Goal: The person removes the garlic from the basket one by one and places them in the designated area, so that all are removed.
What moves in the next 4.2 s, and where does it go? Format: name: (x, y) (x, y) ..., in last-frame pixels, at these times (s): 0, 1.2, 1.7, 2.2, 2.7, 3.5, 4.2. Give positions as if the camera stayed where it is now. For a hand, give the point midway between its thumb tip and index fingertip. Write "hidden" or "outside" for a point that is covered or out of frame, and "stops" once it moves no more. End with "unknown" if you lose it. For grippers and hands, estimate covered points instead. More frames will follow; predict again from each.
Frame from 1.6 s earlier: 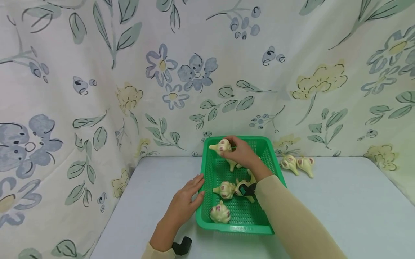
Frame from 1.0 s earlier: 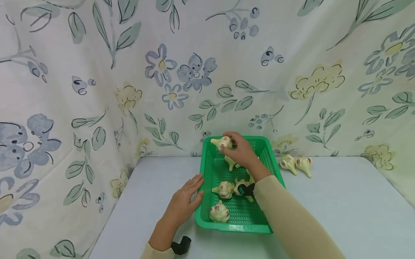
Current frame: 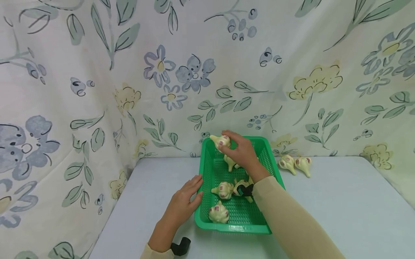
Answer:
white garlic bulb with purple marks: (222, 142) (261, 135) (304, 143) (326, 156) (326, 166) (320, 166) (320, 166)
right hand: (221, 140) (261, 132) (303, 139) (326, 152) (328, 162) (319, 163) (320, 163)

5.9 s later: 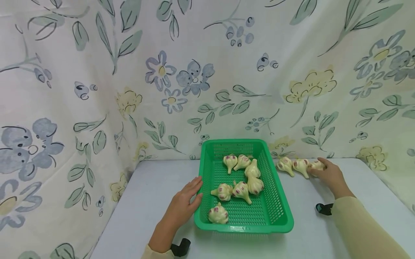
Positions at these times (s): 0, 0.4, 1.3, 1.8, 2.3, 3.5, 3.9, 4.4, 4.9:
white garlic bulb with purple marks: (230, 162) (230, 162) (230, 162) (230, 162) (230, 162) (221, 171) (220, 174) stops
right hand: (316, 163) (315, 157) (263, 130) (236, 132) (228, 147) (223, 167) (220, 172) (220, 173) (221, 177)

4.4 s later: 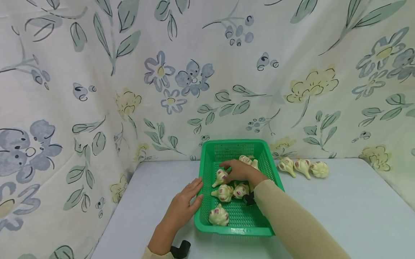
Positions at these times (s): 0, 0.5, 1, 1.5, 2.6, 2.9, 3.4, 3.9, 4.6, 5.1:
white garlic bulb with purple marks: (221, 176) (222, 177) (223, 174) (222, 172) (222, 172) (221, 168) (219, 156) (215, 153) (234, 134) (283, 132)
right hand: (221, 174) (221, 178) (221, 177) (221, 174) (220, 173) (219, 169) (217, 155) (215, 152) (234, 135) (283, 132)

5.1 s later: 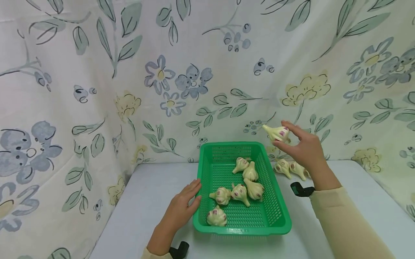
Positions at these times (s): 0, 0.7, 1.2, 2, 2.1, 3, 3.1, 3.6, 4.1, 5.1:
white garlic bulb with purple marks: (279, 134) (326, 150) (335, 163) (333, 172) stops
right hand: (279, 133) (328, 148) (338, 161) (334, 170) (334, 170) (332, 170) (332, 171) (332, 171) (333, 171) (302, 139)

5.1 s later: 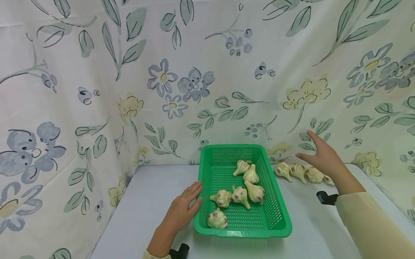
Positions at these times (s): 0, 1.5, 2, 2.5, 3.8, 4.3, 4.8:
white garlic bulb with purple marks: (242, 167) (242, 167) (242, 167) (239, 167) (229, 175) stops
right hand: (303, 142) (234, 146) (233, 158) (234, 166) (229, 176) stops

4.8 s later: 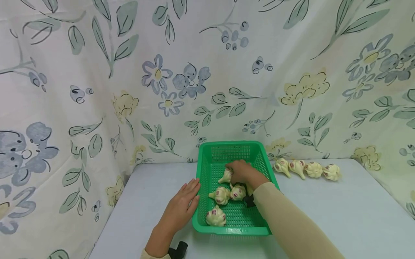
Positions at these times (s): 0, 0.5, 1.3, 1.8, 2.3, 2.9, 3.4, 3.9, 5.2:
white garlic bulb with purple marks: (228, 175) (227, 175) (224, 171) (224, 166) (223, 162) (223, 155) (223, 152) (222, 151) (294, 147)
right hand: (229, 174) (227, 175) (224, 172) (223, 165) (221, 163) (220, 156) (220, 153) (220, 150) (293, 144)

